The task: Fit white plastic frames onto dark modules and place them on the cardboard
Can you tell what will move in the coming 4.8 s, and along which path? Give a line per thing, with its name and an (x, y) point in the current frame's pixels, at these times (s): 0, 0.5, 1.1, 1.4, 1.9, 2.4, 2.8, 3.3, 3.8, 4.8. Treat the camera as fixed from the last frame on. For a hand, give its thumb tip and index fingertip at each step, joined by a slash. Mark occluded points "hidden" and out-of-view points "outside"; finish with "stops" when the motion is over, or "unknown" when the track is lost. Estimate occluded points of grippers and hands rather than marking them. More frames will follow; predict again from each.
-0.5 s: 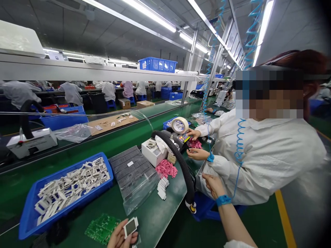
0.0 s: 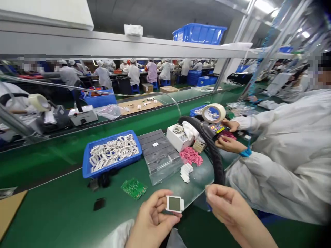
dark display module in white plastic frame: (175, 204) (168, 207) (167, 208) (167, 204) (179, 189) (189, 185) (187, 186) (174, 189) (124, 201) hidden
green circuit board: (134, 188) (134, 188) (134, 188) (134, 188) (134, 188) (134, 188) (134, 188) (134, 188) (134, 188) (125, 200)
left hand: (180, 215)/(174, 193) (174, 226)/(167, 196) (165, 206)/(167, 196) (166, 202)/(166, 193) (183, 191)/(178, 182) (193, 188)/(187, 178) (192, 189)/(185, 181) (168, 181)/(172, 185) (124, 198)/(125, 193) (108, 206)/(117, 194)
right hand: (207, 191)/(210, 203) (173, 200)/(181, 212) (171, 198)/(182, 209) (181, 188)/(178, 203) (183, 183)/(188, 194) (200, 178)/(194, 189) (198, 179)/(192, 190) (179, 182)/(179, 190) (142, 198)/(141, 193) (132, 208)/(127, 200)

